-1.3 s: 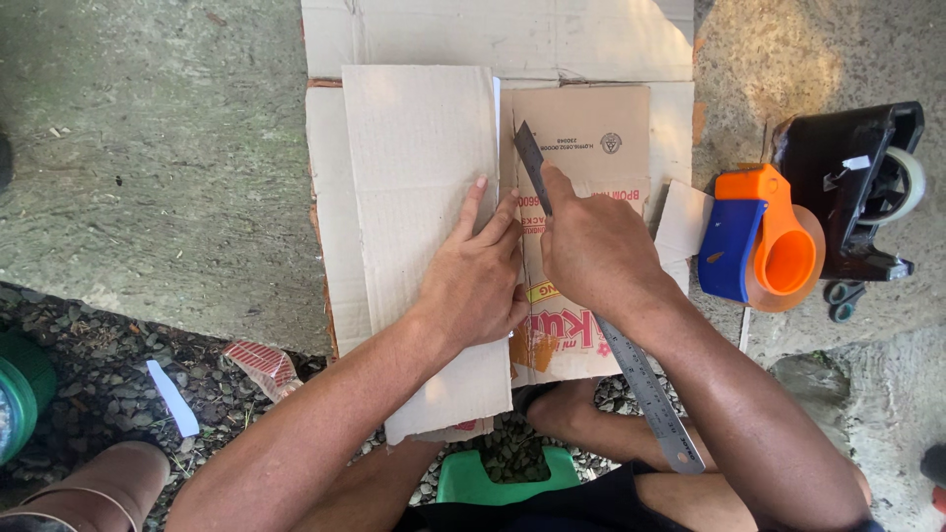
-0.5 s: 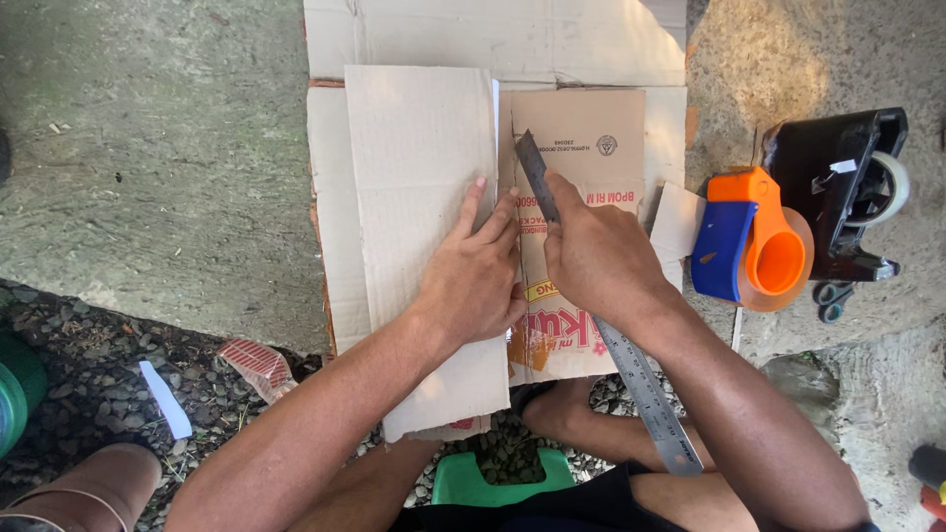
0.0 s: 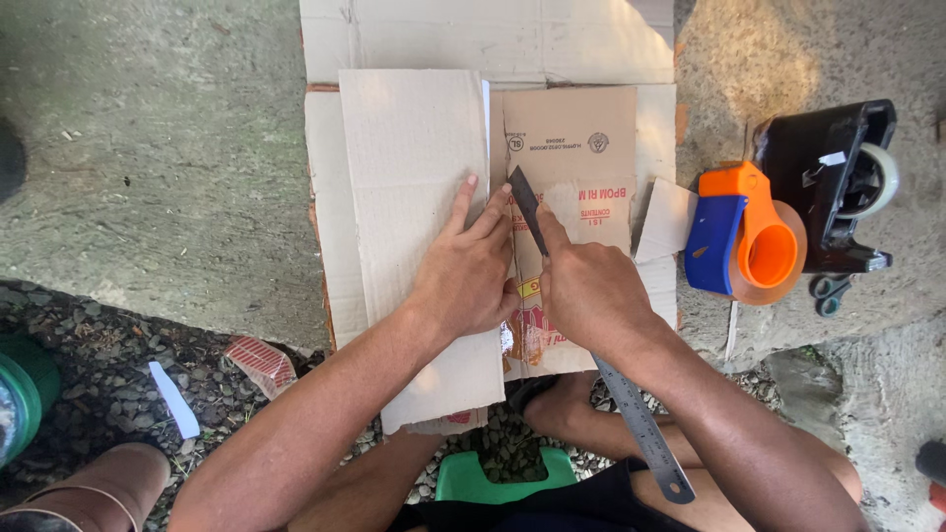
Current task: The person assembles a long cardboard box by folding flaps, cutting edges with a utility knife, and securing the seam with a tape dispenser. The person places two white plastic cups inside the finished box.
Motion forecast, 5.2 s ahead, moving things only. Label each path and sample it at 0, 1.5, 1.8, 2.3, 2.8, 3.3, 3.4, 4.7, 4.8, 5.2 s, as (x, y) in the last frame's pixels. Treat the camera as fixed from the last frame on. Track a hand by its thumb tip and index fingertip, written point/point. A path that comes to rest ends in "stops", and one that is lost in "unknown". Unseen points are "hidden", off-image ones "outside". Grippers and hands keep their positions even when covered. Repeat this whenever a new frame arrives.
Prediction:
long folded cardboard box with paper-wrapped plants: (466, 229) (467, 227) (474, 238) (472, 234) (476, 236) (472, 236) (469, 235) (417, 226) (414, 226) (400, 231)
long steel ruler blade: (602, 350) (667, 296) (751, 166) (826, 84) stops
left hand: (508, 285)/(490, 238) (508, 277)/(491, 238) (507, 274)/(489, 238) (506, 270)/(490, 235) (507, 269)/(486, 242) (491, 256)/(489, 242) (488, 250)/(504, 215) (395, 253)/(310, 179) (360, 238)/(315, 173) (374, 230)/(334, 190)
right hand: (549, 271)/(553, 211) (650, 269)/(673, 241) (746, 120)/(773, 79) (617, 188)/(643, 173) (618, 179)/(622, 166) (637, 219)/(600, 213) (603, 233)/(588, 234) (452, 266)/(474, 198) (441, 270)/(466, 199) (426, 265)/(471, 195)

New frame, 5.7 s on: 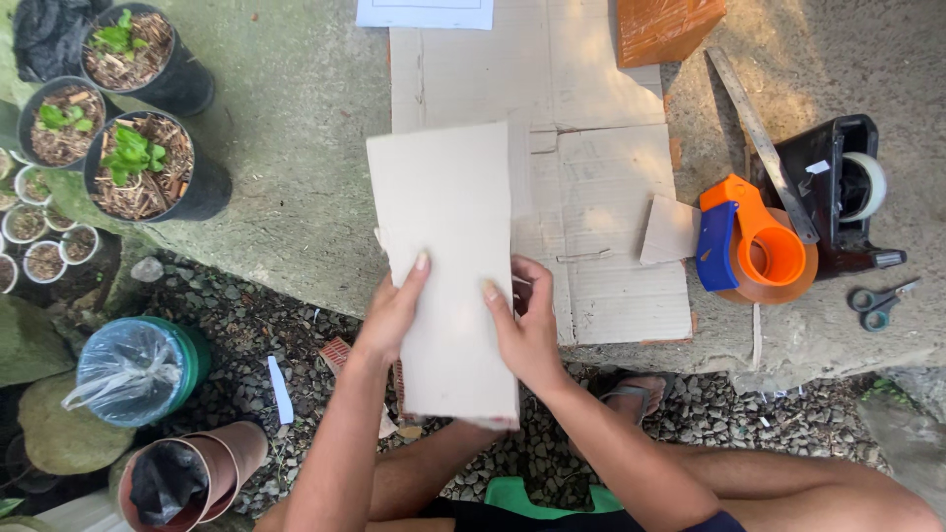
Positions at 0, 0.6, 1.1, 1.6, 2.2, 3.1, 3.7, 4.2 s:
long folded cardboard box with paper-wrapped plants: (451, 273) (504, 351) (594, 447) (532, 503) (578, 506) (546, 391) (633, 328) (585, 327)
left hand: (423, 258)/(426, 253) (481, 342)/(465, 314) (551, 448)/(537, 395) (463, 474)/(528, 426) (503, 484)/(532, 381) (495, 373)/(510, 353) (596, 439)/(605, 380) (584, 409)/(627, 398)
right hand: (486, 291)/(516, 254) (552, 325)/(565, 264) (662, 461)/(673, 393) outside outside/(660, 438) (606, 402)/(645, 317) (705, 345)/(662, 319) (643, 357)/(642, 304)

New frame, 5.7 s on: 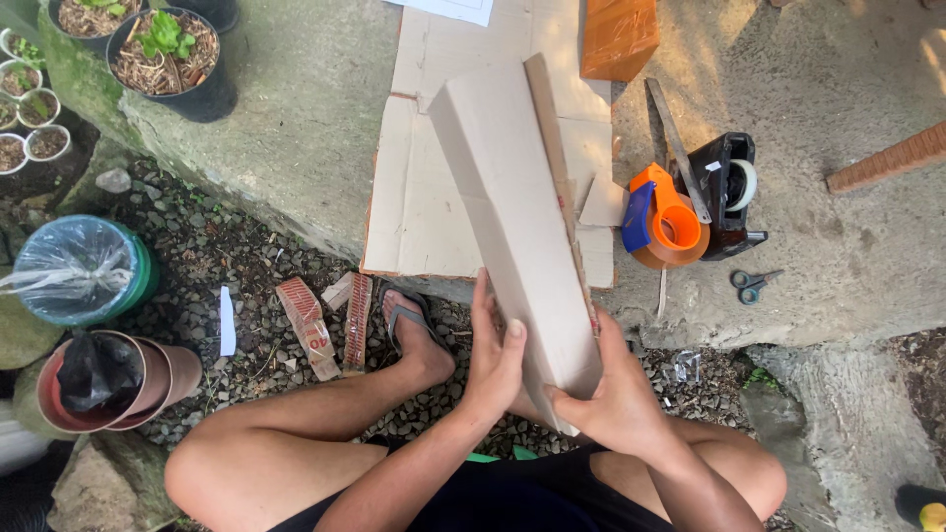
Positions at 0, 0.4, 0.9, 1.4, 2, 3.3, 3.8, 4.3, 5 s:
long folded cardboard box with paper-wrapped plants: (520, 236) (512, 269) (505, 272) (505, 283) (539, 378) (639, 403) (640, 381) (646, 388) (623, 373)
left hand: (522, 324)/(481, 274) (506, 340)/(513, 300) (517, 352)/(511, 303) (525, 360)/(512, 317) (485, 439)/(473, 276) (561, 406)/(530, 345) (554, 370)/(529, 277) (568, 383)/(557, 302) (525, 356)/(504, 303)
right hand: (552, 391)/(587, 304) (558, 411)/(575, 315) (550, 394)/(584, 328) (573, 398)/(594, 337) (606, 436)/(623, 374) (567, 428)/(571, 391) (567, 432)/(568, 401) (563, 436)/(566, 391) (561, 438)/(573, 387)

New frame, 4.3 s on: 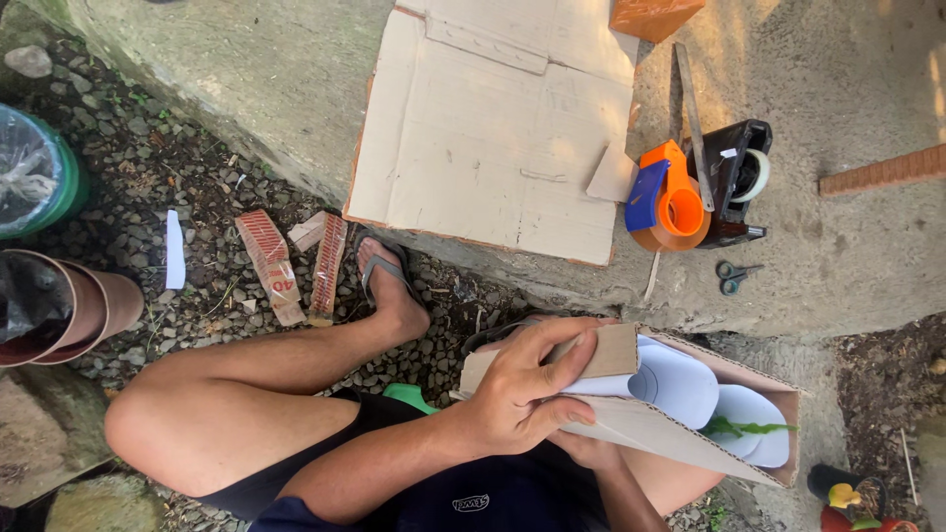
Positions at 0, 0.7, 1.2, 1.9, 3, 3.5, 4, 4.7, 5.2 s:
long folded cardboard box with paper-wrapped plants: (650, 411) (626, 389) (535, 355) (566, 368) (485, 245) (481, 147) (484, 132) (464, 141) (461, 130)
left hand: (594, 425)/(599, 338) (548, 388)/(539, 332) (510, 496)/(491, 303) (528, 438)/(537, 280) (469, 340)/(465, 290) (473, 202)/(455, 181) (489, 181)/(445, 121) (493, 174)/(485, 129) (437, 161)/(400, 123)
right hand: (540, 426)/(549, 382) (537, 428)/(555, 377) (618, 447)/(643, 384) (664, 489)/(680, 413) (541, 364)/(555, 299) (519, 224)/(521, 206) (506, 201)/(503, 193) (484, 211)/(503, 207) (475, 185)/(511, 158)

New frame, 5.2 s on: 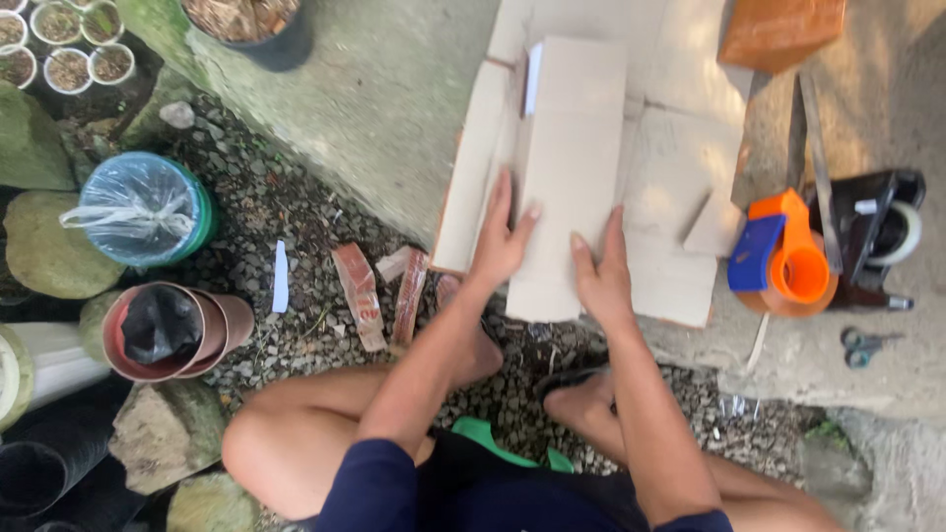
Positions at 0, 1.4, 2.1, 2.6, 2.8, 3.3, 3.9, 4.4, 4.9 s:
long folded cardboard box with paper-wrapped plants: (568, 174) (568, 182) (564, 190) (559, 191) (560, 191) (569, 190) (587, 176) (582, 181) (593, 184)
left hand: (539, 206)/(505, 165) (539, 125)/(519, 88) (531, 111)/(521, 93) (528, 107)/(523, 93) (527, 103)/(522, 88) (597, 155)/(603, 117) (612, 196)/(623, 155) (609, 196)/(619, 156) (618, 203)/(624, 169)
right hand: (576, 234)/(620, 203) (589, 136)/(620, 94) (579, 119)/(620, 78) (575, 113)/(618, 75) (575, 116)/(617, 77) (622, 124)/(634, 96) (624, 262)/(624, 238) (682, 304)/(679, 283) (843, 388)/(854, 381)

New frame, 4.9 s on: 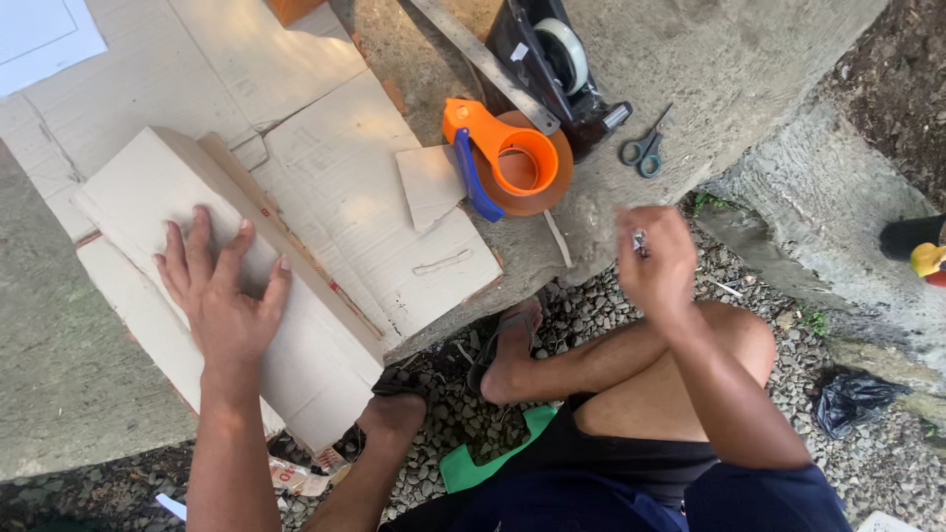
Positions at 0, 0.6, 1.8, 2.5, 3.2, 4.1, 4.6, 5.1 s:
long folded cardboard box with paper-wrapped plants: (236, 281) (238, 284) (213, 274) (216, 279) (213, 269) stops
long steel ruler blade: (482, 59) (440, 28) (308, 222) (301, 227) (357, 281) (409, 351) (431, 377) (454, 397)
left hand: (286, 263)/(255, 229) (276, 262)/(243, 223) (267, 260)/(193, 205) (257, 259)/(202, 211) (252, 251)/(198, 204) (247, 244)/(195, 202) (247, 240)/(194, 198) (244, 237)/(193, 198)
right hand: (625, 221)/(625, 213) (470, 75)/(461, 39) (255, 197)/(224, 140) (229, 197)/(212, 147) (303, 251)/(269, 199) (371, 329)/(336, 274) (395, 363)/(365, 306) (413, 375)/(380, 320)

